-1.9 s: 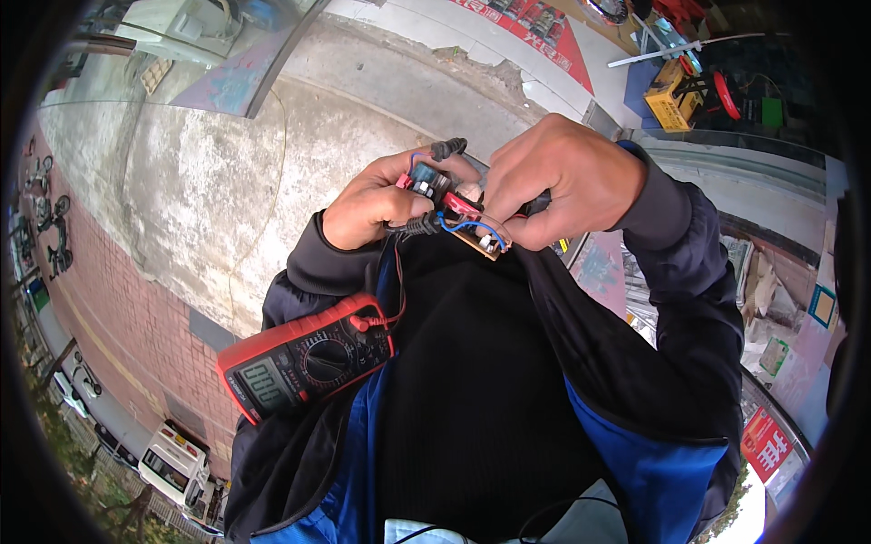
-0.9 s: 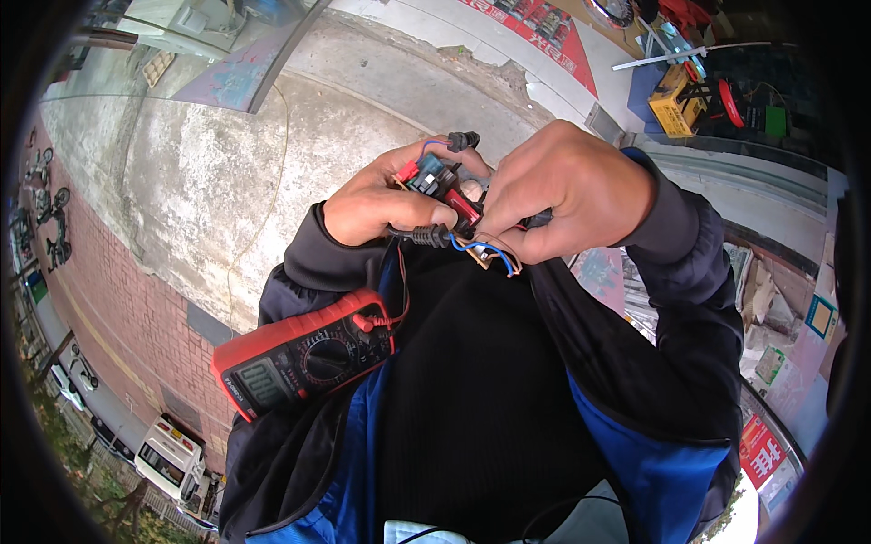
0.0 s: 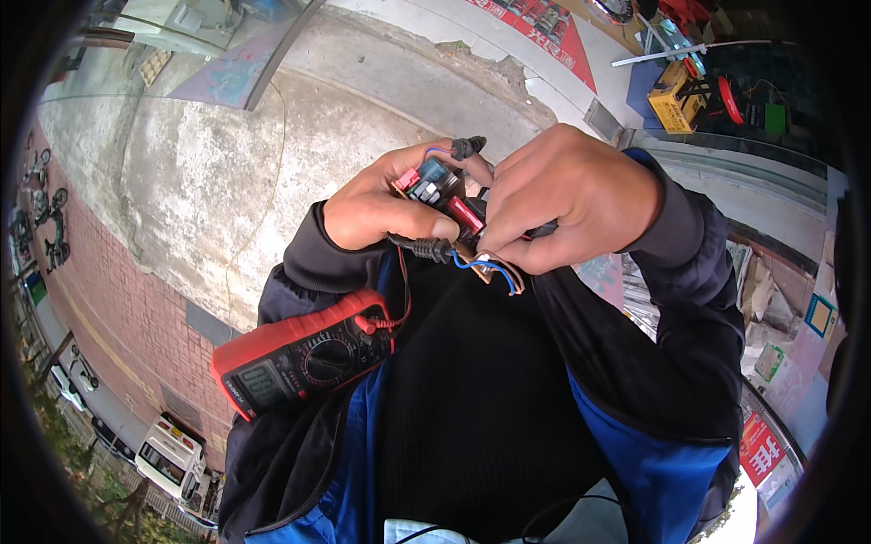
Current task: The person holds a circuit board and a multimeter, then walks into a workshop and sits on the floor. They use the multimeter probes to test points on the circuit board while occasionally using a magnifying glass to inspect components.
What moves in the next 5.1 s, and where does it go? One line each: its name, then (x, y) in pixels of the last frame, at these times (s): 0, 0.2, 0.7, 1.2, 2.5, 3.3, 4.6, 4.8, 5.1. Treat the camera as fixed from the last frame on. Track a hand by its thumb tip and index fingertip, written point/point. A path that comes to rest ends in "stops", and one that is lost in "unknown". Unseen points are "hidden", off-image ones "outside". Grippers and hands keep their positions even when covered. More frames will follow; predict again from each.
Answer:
circuit board with components and wires: (449, 204) (446, 208) (434, 206) (405, 156) hidden hidden hidden hidden hidden
small black cooling fan: (542, 228) (542, 225) (589, 137) (569, 108) outside outside outside stops
black power cable: (427, 249) (425, 252) (403, 244) (404, 218) hidden hidden hidden hidden hidden
left hand: (450, 231)/(486, 179) (450, 236)/(486, 185) (423, 226)/(461, 168) (367, 146)/(403, 118) unknown
right hand: (512, 245)/(505, 246) (510, 246)/(502, 244) (548, 166)/(531, 155) (626, 97)/(565, 80) outside outside outside outside outside

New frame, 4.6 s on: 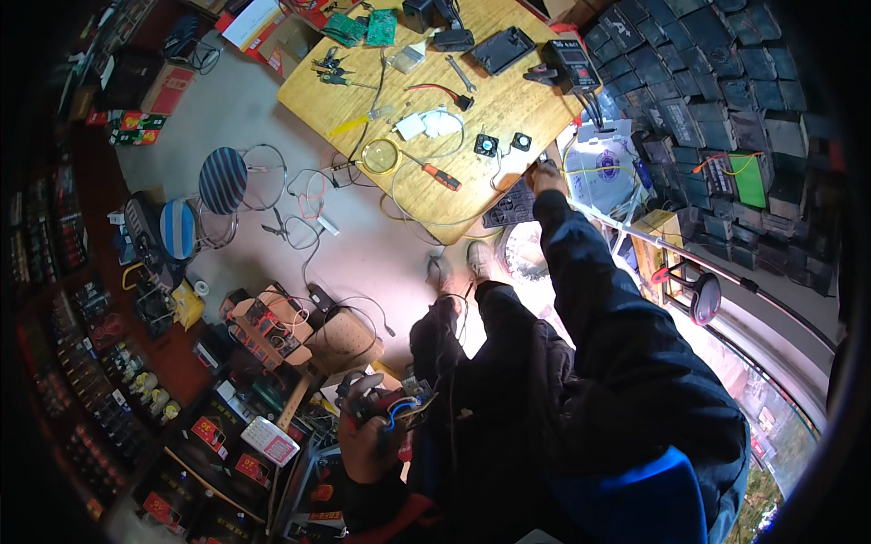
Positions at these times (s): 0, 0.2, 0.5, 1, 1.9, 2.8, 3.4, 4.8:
circuit board with components and wires: (395, 403) (364, 393) (263, 398) (130, 334) (155, 49) outside (303, 89) (293, 76)
red digital multimeter: (397, 524) (332, 533) (235, 521) (144, 474) (57, 140) (146, 20) (226, 87) (319, 178)
black power cable: hidden hidden (270, 427) (134, 368) (133, 71) (236, 9) (292, 82) (270, 93)
red and black test leads: hidden hidden hidden hidden (132, 146) (205, 56) (260, 122) (305, 168)
left hand: (395, 419)/(382, 388) (360, 408)/(342, 367) (244, 412)/(249, 363) (114, 352)/(125, 317) (138, 48)/(162, 35) outside (301, 72)/(316, 84) (277, 61)/(311, 69)
right hand: (530, 164)/(529, 163) (528, 220)/(528, 220) (504, 256)/(502, 253) (362, 233)/(362, 233) (368, 178)/(366, 178) (139, 50)/(150, 53) (211, 120)/(231, 110) (314, 197)/(318, 193)

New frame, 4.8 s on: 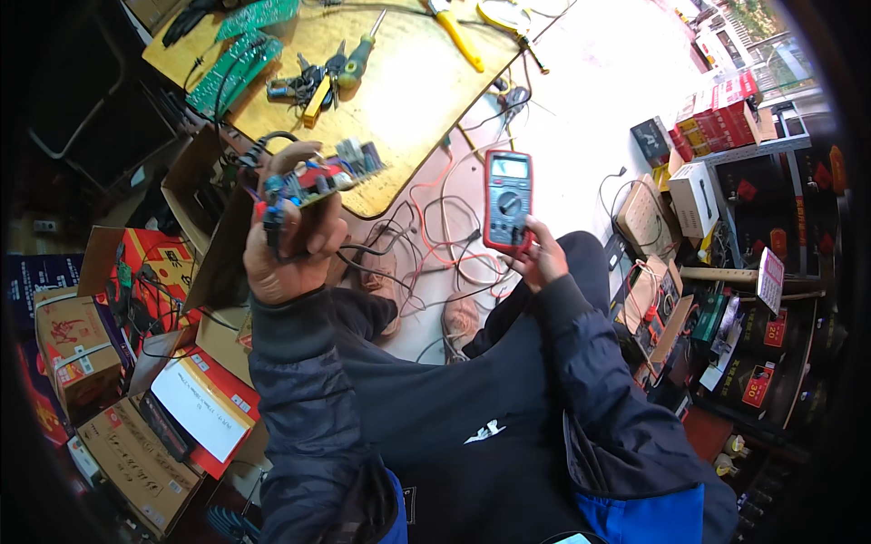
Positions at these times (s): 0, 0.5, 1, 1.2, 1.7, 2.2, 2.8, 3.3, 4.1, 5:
circuit board with components and wires: (320, 178) (232, 225) (260, 202) (290, 187) (328, 159) (285, 181) (278, 182) (291, 220) (382, 242) hidden
red digital multimeter: (508, 201) (476, 204) (463, 212) (475, 201) (556, 147) (405, 34) (398, 19) stops
black power cable: (357, 258) (328, 246) (361, 220) (365, 223) (385, 265) (354, 267) (357, 266) (368, 287) (435, 292) (500, 484)
red and black test leads: (470, 265) (467, 270) (464, 271) (475, 272) (525, 259) (458, 173) (461, 160) (461, 160) (461, 160) (418, 244)
left hand: (265, 211)/(307, 148) (185, 248)/(236, 165) (230, 204)/(261, 147) (218, 209)/(274, 135) (256, 186)/(307, 137) (237, 199)/(278, 156) (229, 200)/(267, 157) (236, 248)/(294, 203) (341, 282)/(363, 218) unknown
right hand: (531, 218)/(517, 222) (485, 209)/(484, 217) (479, 220)/(474, 228) (497, 212)/(487, 219) (608, 177)/(574, 184) (458, 18)/(440, 53) (512, 174)/(502, 168) (650, 488)/(714, 452) (732, 424)/(756, 423) (430, 318)/(425, 285)

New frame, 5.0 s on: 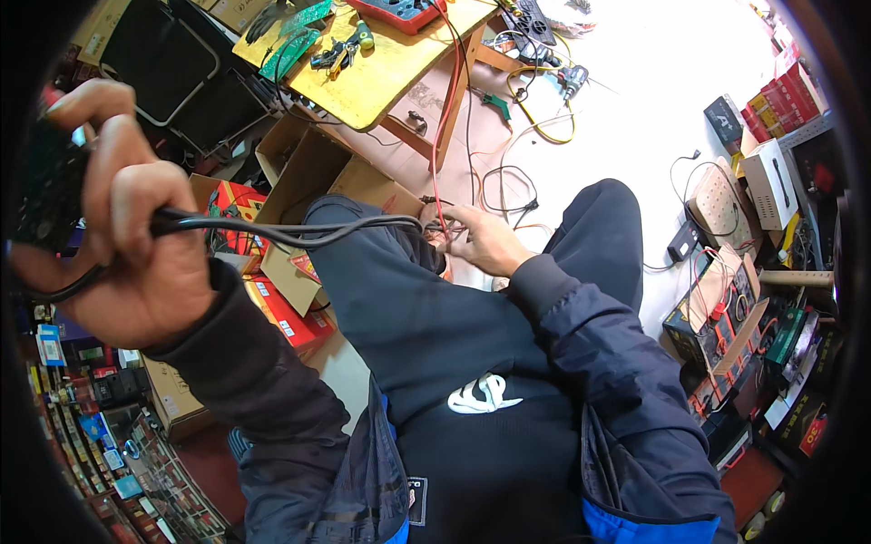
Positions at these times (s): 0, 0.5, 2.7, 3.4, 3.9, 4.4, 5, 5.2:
circuit board with components and wires: (48, 184) (54, 152) hidden (361, 50) (493, 109) (492, 114) (490, 140) (501, 143)
gold-rimmed magnifying glass: outside outside outside outside outside outside (555, 130) (560, 129)
black power cable: (293, 234) (291, 177) (206, 198) (428, 220) (460, 176) (460, 182) (505, 187) (500, 193)
red and black test leads: (442, 184) (464, 173) (463, 65) stops
left hand: (37, 258)/(53, 124) (27, 217)/(81, 85) unknown
right hand: (441, 246)/(441, 217) (490, 203)/(474, 182) (557, 86)/(543, 86) (536, 80)/(530, 69) (510, 1)/(535, 26) (593, 39)/(587, 56) (541, 159)/(526, 161) (533, 154)/(530, 156)

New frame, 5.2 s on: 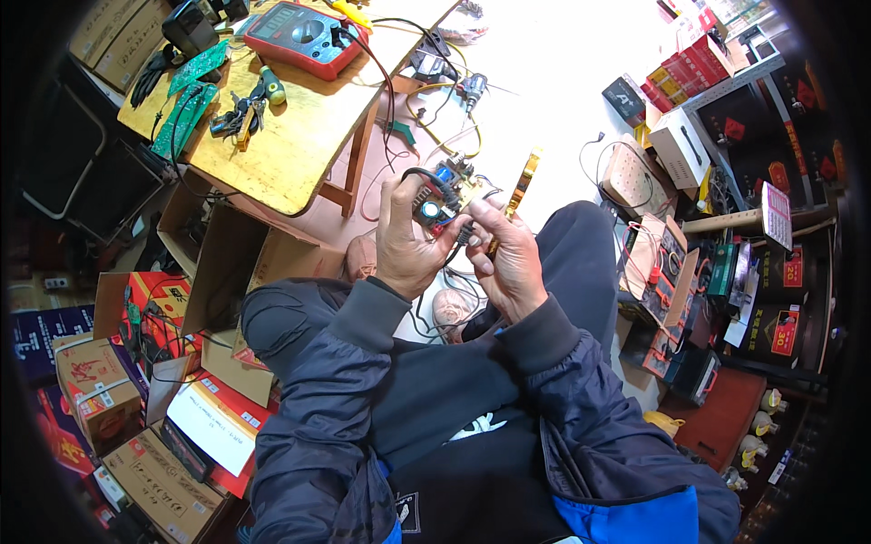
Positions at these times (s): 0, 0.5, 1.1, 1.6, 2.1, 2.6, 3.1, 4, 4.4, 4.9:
circuit board with components and wires: (446, 194) (449, 191) (462, 209) (457, 202) (450, 196) (447, 192) (451, 198) (450, 210) stops
gold-rimmed magnifying glass: (524, 182) (545, 175) (540, 183) (521, 167) (548, 168) (625, 196) (565, 179) (576, 179) (557, 175) (542, 181)
black power cable: (456, 249) (457, 255) (455, 268) (456, 262) (463, 249) (442, 255) (445, 258) (472, 260) (459, 257) (452, 253)
left hand: (455, 215)/(425, 171) (440, 202)/(425, 174) (463, 212)/(474, 199) (459, 204)/(464, 192) (454, 202)/(456, 183) (452, 201)/(455, 177) (454, 206)/(456, 188) (442, 209)/(458, 198) (439, 207)/(455, 197) (436, 205)/(455, 194)
right hand: (484, 202)/(477, 202) (490, 208)/(489, 195) (498, 214)/(489, 196) (505, 205)/(495, 185) (545, 191)/(519, 181) (576, 179)/(571, 206) (504, 198)/(491, 190) (530, 197)/(518, 194) (512, 209)/(500, 197) (494, 213)/(487, 212)

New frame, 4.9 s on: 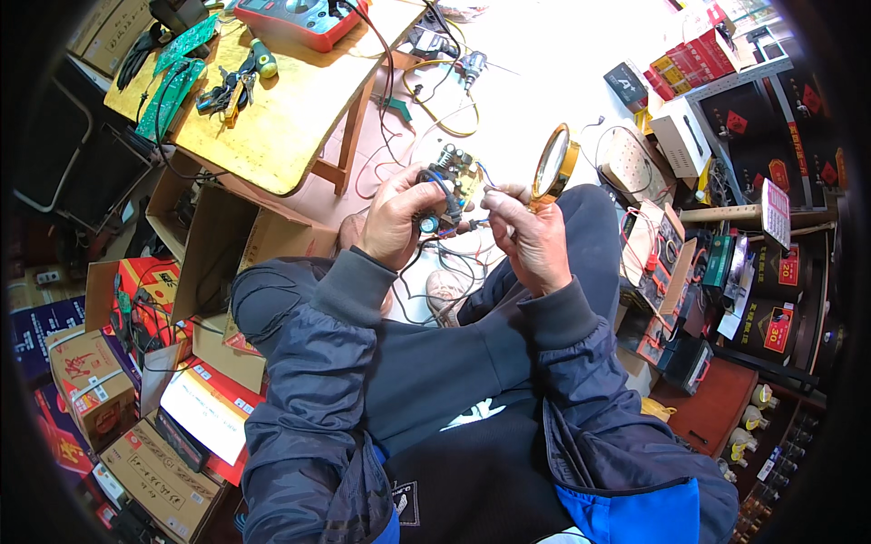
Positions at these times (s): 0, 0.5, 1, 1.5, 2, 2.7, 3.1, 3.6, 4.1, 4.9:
circuit board with components and wires: (449, 188) (414, 170) (407, 170) (269, 144) (275, 127) stops
gold-rimmed magnifying glass: (553, 163) (611, 142) (655, 148) (587, 139) (545, 132) outside outside outside outside outside
black power cable: (449, 234) (512, 235) (422, 255) (422, 255) (422, 255) hidden hidden hidden hidden hidden
red and black test leads: (388, 91) (388, 91) (388, 91) (388, 91) (388, 91) (388, 91) (388, 91) (388, 91) (388, 91) (405, 171)
left hand: (436, 184)/(455, 173) (406, 170)/(423, 162) (394, 172)/(408, 157) (264, 144)/(273, 127) (266, 130)/(266, 106) (235, 253)/(231, 240) (244, 239)/(240, 227) (247, 227)/(242, 215) (236, 227)/(230, 218) (434, 258)/(396, 214)
right hand: (497, 194)/(488, 192) (585, 173)/(583, 181) (610, 157)/(614, 144) (557, 158)/(546, 155) (516, 156)/(508, 164) (475, 15)/(486, 17) (458, 1)/outside outside (401, 11)/(408, 6) (418, 184)/(402, 193)

